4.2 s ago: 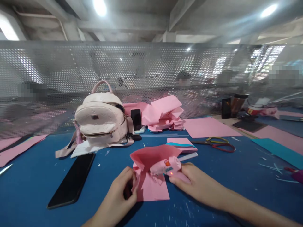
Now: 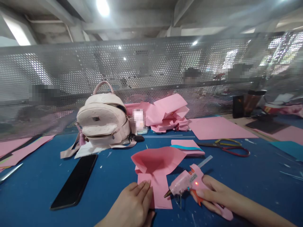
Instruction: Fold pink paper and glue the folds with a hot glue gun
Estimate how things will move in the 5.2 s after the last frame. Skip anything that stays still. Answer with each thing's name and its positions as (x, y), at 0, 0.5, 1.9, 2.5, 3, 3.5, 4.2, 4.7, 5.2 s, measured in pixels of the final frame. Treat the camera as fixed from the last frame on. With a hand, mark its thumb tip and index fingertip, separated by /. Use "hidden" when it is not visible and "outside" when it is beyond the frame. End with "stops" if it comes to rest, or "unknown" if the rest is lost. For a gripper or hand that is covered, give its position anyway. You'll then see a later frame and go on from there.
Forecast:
folded pink paper: (154, 175) (155, 174) (153, 175) (154, 172) (154, 180) (155, 180) (155, 180) (156, 184) (154, 184)
pink hot glue gun: (192, 180) (192, 179) (193, 181) (193, 181) (193, 179) (199, 182) (202, 217) (195, 195) (177, 188)
left hand: (153, 206)/(154, 189) (150, 195)/(150, 180) (139, 208)/(144, 205) (142, 199)/(145, 193) (150, 212)/(148, 210) (157, 217)/(163, 198) (153, 214)/(163, 192) (155, 221)/(162, 202) (152, 224)/(160, 207)
right hand: (193, 188)/(196, 198) (192, 188)/(197, 199) (193, 192)/(198, 199) (194, 191)/(198, 200) (196, 190)/(199, 198) (204, 194)/(204, 203) outside (198, 205)/(200, 210) (181, 197)/(189, 201)

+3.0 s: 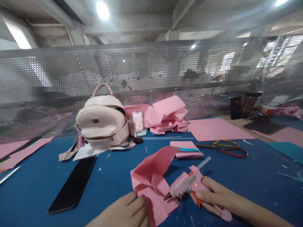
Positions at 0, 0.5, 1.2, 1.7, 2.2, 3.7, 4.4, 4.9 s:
folded pink paper: (152, 182) (154, 181) (154, 182) (154, 186) (152, 186) (155, 185) (156, 189) (156, 190)
pink hot glue gun: (191, 180) (196, 183) (200, 218) (193, 196) (175, 190) (201, 176) (168, 175) (169, 173)
left hand: (149, 213)/(147, 212) (155, 219)/(162, 199) (152, 216)/(162, 194) (153, 222)/(161, 203) (150, 226)/(159, 209) (151, 212)/(169, 185) outside/(183, 215) outside/(165, 224)
right hand: (193, 191)/(197, 200) (201, 195)/(202, 204) outside (195, 206)/(198, 212) (179, 199)/(187, 202) (203, 190)/(199, 186) (170, 185)/(177, 188) (170, 182)/(178, 187)

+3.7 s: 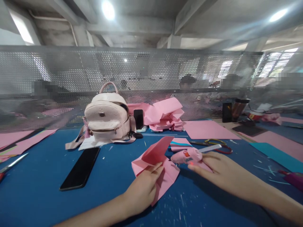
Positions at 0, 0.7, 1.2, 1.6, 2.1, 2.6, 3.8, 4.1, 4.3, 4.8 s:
pink hot glue gun: (190, 156) (165, 158) (166, 156) (166, 158) (166, 161) (169, 163) (181, 171) (184, 173) (182, 172) (173, 165)
left hand: (150, 184)/(165, 167) (172, 208)/(175, 186) (157, 201)/(161, 193) (157, 201)/(160, 192) (154, 200)/(159, 192) (153, 202)/(159, 194) (154, 203)/(159, 194) stops
right hand: (190, 164)/(188, 165) (167, 163)/(171, 167) (167, 162)/(173, 167) (167, 163)/(173, 168) (168, 164)/(176, 172) (170, 167)/(179, 175) unknown

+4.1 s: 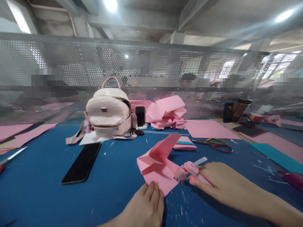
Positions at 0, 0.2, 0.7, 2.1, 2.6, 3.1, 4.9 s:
pink hot glue gun: (189, 171) (186, 170) (177, 163) (192, 170) (211, 168) (227, 157) (235, 167)
left hand: (159, 200)/(163, 191) (159, 200)/(163, 191) (158, 201)/(163, 191) (158, 201)/(164, 191) (159, 200)/(164, 193) (180, 190)/(189, 173) (183, 222)/(170, 185)
right hand: (189, 176)/(199, 183) (187, 175)/(196, 182) (179, 169)/(187, 177) (192, 174)/(205, 186) (208, 175)/(213, 187) (223, 160)/(232, 180) (197, 204)/(181, 180)

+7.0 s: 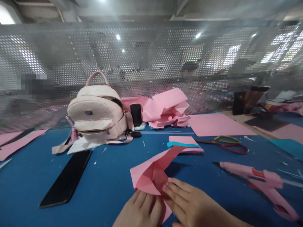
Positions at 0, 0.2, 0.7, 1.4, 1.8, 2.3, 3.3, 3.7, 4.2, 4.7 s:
folded pink paper: (152, 178) (153, 179) (156, 187) (156, 186) (156, 185) (156, 184) (157, 179) (159, 174) (163, 180) (162, 179)
left hand: (164, 217)/(162, 197) outside/(162, 199) (158, 220)/(159, 220) outside/(159, 210) (161, 222)/(162, 203) (157, 208)/(160, 198) (150, 207)/(158, 195) (137, 194)/(152, 192) (147, 208)/(160, 202) outside
right hand: (168, 222)/(162, 199) (172, 220)/(161, 204) (176, 195)/(176, 201) outside/(171, 215) (171, 220)/(170, 208) (171, 197)/(174, 202) (178, 190)/(170, 189) (183, 192)/(165, 187) (183, 191)/(169, 191) (174, 199)/(162, 193)

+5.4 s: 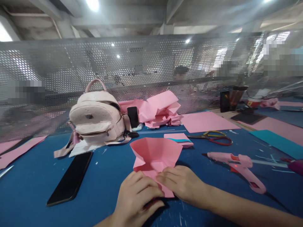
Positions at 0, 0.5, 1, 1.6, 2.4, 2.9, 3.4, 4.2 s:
left hand: (167, 200)/(164, 196) (163, 201)/(161, 206) (157, 204)/(156, 210) (158, 181)/(159, 185) (176, 223)/(174, 225) unknown
right hand: (164, 182)/(156, 180) (166, 179)/(157, 178) (170, 176)/(158, 174) (168, 177)/(157, 175) (168, 177)/(158, 176) (170, 178)/(158, 176) stops

